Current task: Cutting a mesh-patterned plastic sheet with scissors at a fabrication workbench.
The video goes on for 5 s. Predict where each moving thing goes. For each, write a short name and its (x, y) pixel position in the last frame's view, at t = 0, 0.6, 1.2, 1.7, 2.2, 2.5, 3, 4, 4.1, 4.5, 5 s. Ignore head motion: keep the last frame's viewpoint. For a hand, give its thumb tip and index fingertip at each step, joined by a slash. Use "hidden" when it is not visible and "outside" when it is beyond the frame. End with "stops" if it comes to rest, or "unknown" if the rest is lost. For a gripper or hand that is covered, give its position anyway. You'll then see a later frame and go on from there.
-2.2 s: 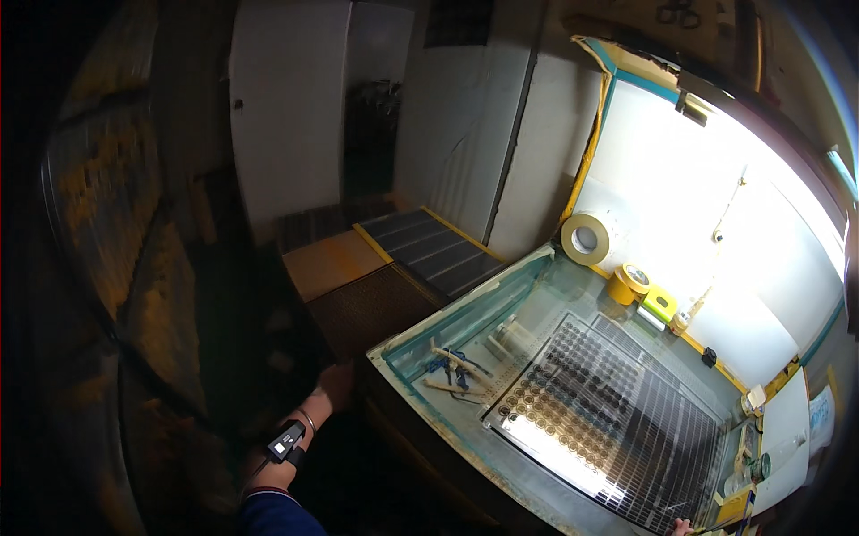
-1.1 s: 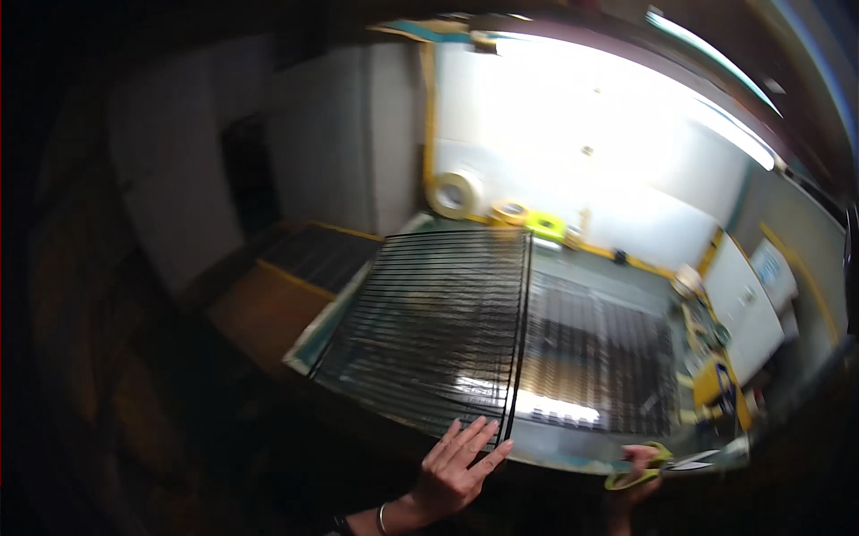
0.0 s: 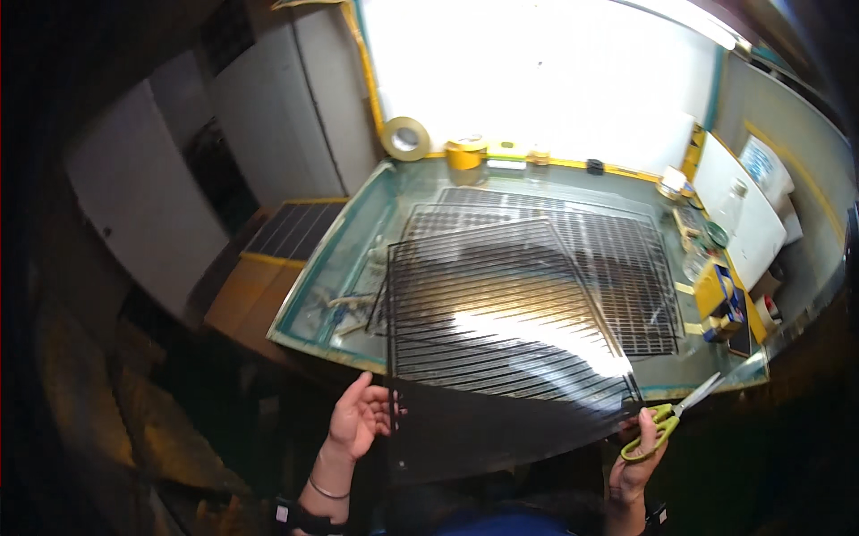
black-striped transparent plastic sheet: (494, 335) (472, 336) (493, 351) (478, 329) (447, 278) (453, 289) (453, 307) (455, 250) (440, 165) (482, 192) (477, 304)
green-handled scissors: (672, 413) (663, 410) (657, 414) (685, 434) (691, 413) (640, 427) (559, 464) (655, 276) (732, 240) (740, 225) (673, 276)
left hand: (364, 378)/(391, 397) (391, 385)/(402, 389) (356, 379)/(350, 396) (364, 310)/(355, 291) (296, 307)/(303, 315) (425, 407)/(431, 411) (491, 428)/(502, 425) (522, 459)/(531, 443) (520, 454)/(528, 430) (505, 463)/(507, 467) (487, 441)/(503, 452)
right hand: (648, 414)/(650, 411) (641, 413)/(643, 411) (624, 416)/(632, 409) (647, 421)/(658, 423) (662, 406)/(662, 406) (611, 429)/(606, 430) (541, 476)/(531, 473) (592, 310)/(605, 295) (674, 267)/(681, 255) (702, 228)/(701, 229) (652, 272)/(644, 280)

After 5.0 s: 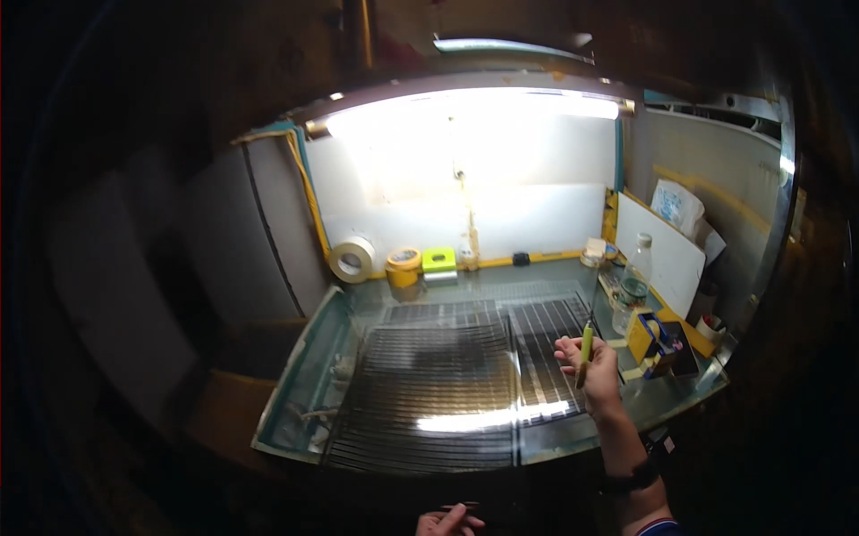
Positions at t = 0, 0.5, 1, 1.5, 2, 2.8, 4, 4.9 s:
black-striped transparent plastic sheet: (427, 399) (421, 408) (420, 410) (421, 411) (417, 412) (422, 424) (432, 439) (464, 450)
green-handled scissors: (588, 338) (549, 509) (533, 521) (533, 520) (530, 523) (534, 527) (547, 520) (570, 484)
left hand: (460, 507)/(478, 514) (507, 492)/(515, 494) (507, 489)/(514, 490) (510, 491)/(516, 492) (509, 494)/(514, 495) (516, 512)/(522, 516) outside outside
right hand: (567, 341)/(564, 348) (532, 520)/(528, 524) (521, 534)/outside (520, 532)/outside outside outside outside (552, 500)/(547, 495)

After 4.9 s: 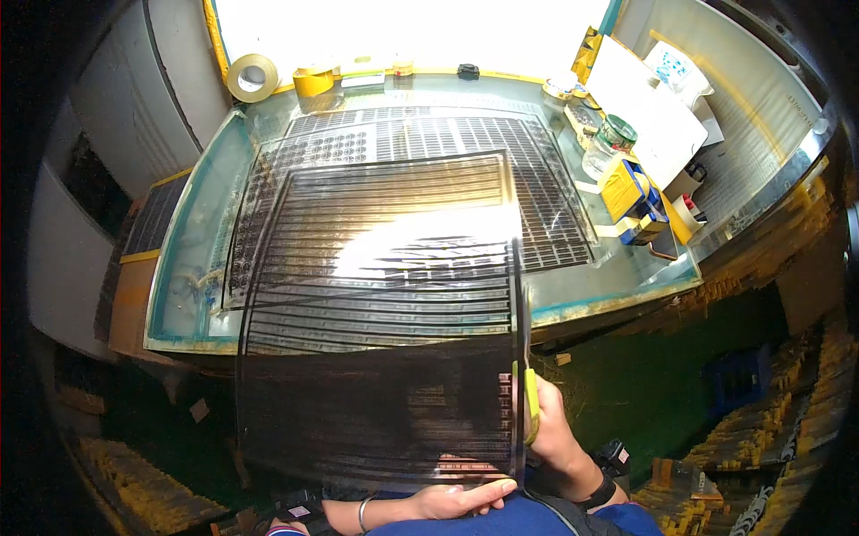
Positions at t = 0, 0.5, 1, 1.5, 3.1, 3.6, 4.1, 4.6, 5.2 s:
black-striped transparent plastic sheet: (387, 315) (400, 312) (442, 308) (455, 304) (223, 187) (306, 262) (303, 266) (328, 279) (310, 286)
green-handled scissors: (529, 375) (543, 342) (592, 310) (610, 287) (565, 346) (483, 393) (488, 394) (559, 354) (579, 345)
left hand: (511, 481)/(505, 497) (513, 483)/(510, 496) (517, 492)/(511, 501) (516, 490)/(512, 496) (228, 355)/(250, 339) (351, 387)/(370, 385) (420, 417)/(425, 406) (265, 398)/(284, 388) (233, 384)/(249, 381)
right hand: (505, 396)/(498, 388) (523, 359)/(514, 353) (564, 326)/(560, 316) (587, 297)/(581, 284) (531, 355)/(536, 357) (457, 413)/(458, 416) (459, 411)/(459, 411) (511, 370)/(521, 369) (533, 356)/(544, 353)

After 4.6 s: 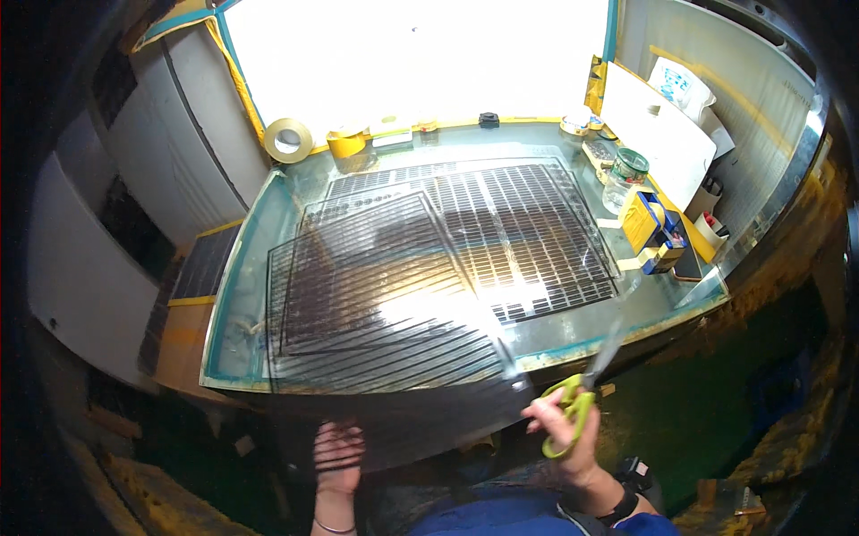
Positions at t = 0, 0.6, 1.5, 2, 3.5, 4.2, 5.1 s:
black-striped transparent plastic sheet: (378, 328) (363, 335) (369, 332) (381, 340) (367, 337) (366, 350) (384, 368)
green-handled scissors: (585, 386) (603, 376) (511, 447) (518, 430) (519, 453) (519, 454) (535, 443)
left hand: (320, 430)/(338, 422) (293, 416)/(307, 414) (480, 404)/(488, 407) (514, 405)/(515, 416) (489, 425)/(494, 426) (496, 436)/(494, 445) (521, 468)/(522, 477)
right hand: (542, 402)/(552, 401) (561, 389)/(573, 385) (493, 461)/(483, 460) (506, 444)/(488, 443) (501, 471)/(513, 482) (500, 468)/(513, 483) (519, 466)/(517, 462)

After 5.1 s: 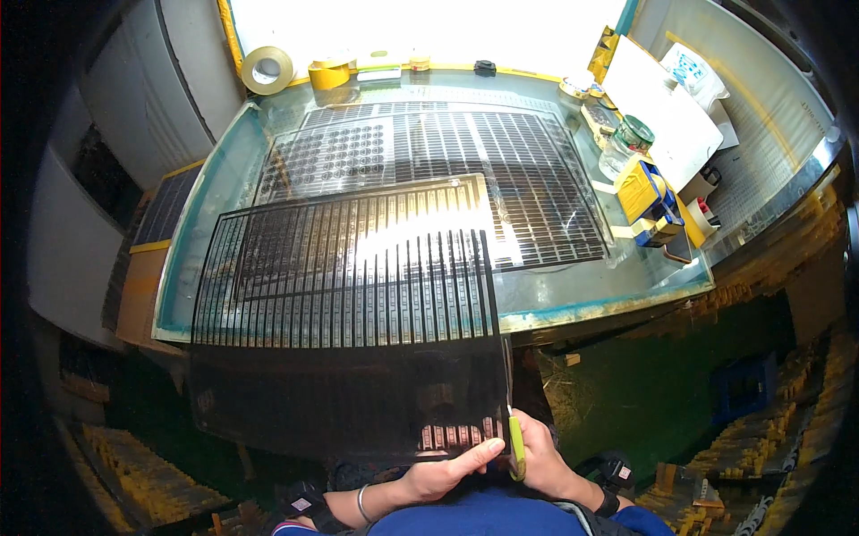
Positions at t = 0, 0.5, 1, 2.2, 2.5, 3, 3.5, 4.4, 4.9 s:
black-striped transparent plastic sheet: (346, 319) (365, 332) (373, 336) (400, 337) (404, 338) (419, 329) (395, 237) (354, 271) (353, 272)
green-handled scissors: (511, 413) (529, 401) (534, 392) (573, 339) (581, 330) (600, 313) (585, 325) (500, 395) (497, 409)
left hand: (499, 442)/(499, 451) (512, 463)/(510, 475) (518, 469)/(519, 483) (518, 489)/(522, 501) (520, 493)/(520, 505) (523, 499)/(516, 512) (353, 428)/(359, 442) (491, 365)/(487, 395) (476, 382)/(468, 412)
right hand: (493, 437)/(491, 433) (503, 420)/(502, 413) (510, 409)/(507, 403) (549, 342)/(542, 349) (555, 335)/(547, 342) (570, 325)/(565, 313) (561, 329)/(560, 352) (484, 410)/(463, 398) (497, 428)/(466, 433)

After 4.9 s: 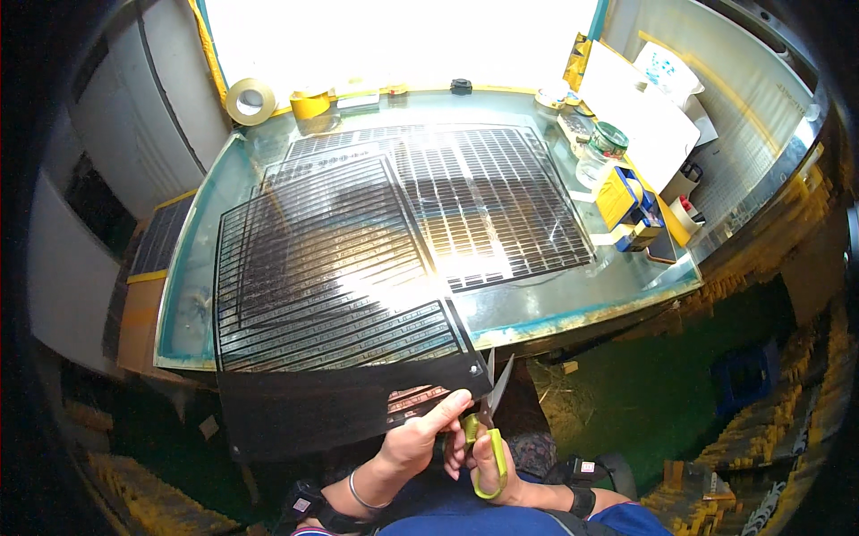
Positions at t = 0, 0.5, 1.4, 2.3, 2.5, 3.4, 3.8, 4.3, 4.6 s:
black-striped transparent plastic sheet: (338, 297) (318, 282) (348, 314) (315, 293) (318, 295) (336, 309) (329, 317) (319, 308) (318, 308)
green-handled scissors: (485, 421) (513, 408) (590, 342) (508, 406) (491, 419) (486, 409) (481, 420) (481, 437) (483, 438)
left hand: (461, 396)/(455, 425) (400, 406)/(401, 406) (177, 375)/(194, 359) (333, 393)/(337, 398) (402, 397)/(412, 399) (480, 386)/(482, 396) (466, 395)/(464, 420) (452, 404)/(455, 404) (449, 408)/(453, 409)
right hand: (485, 439)/(456, 445) (511, 426)/(487, 442) (553, 349)/(556, 351) (488, 419)/(471, 426) (467, 432)/(456, 434) (469, 425)/(454, 403) (470, 437)/(451, 436) (471, 450)/(468, 460) (465, 457)/(476, 465)

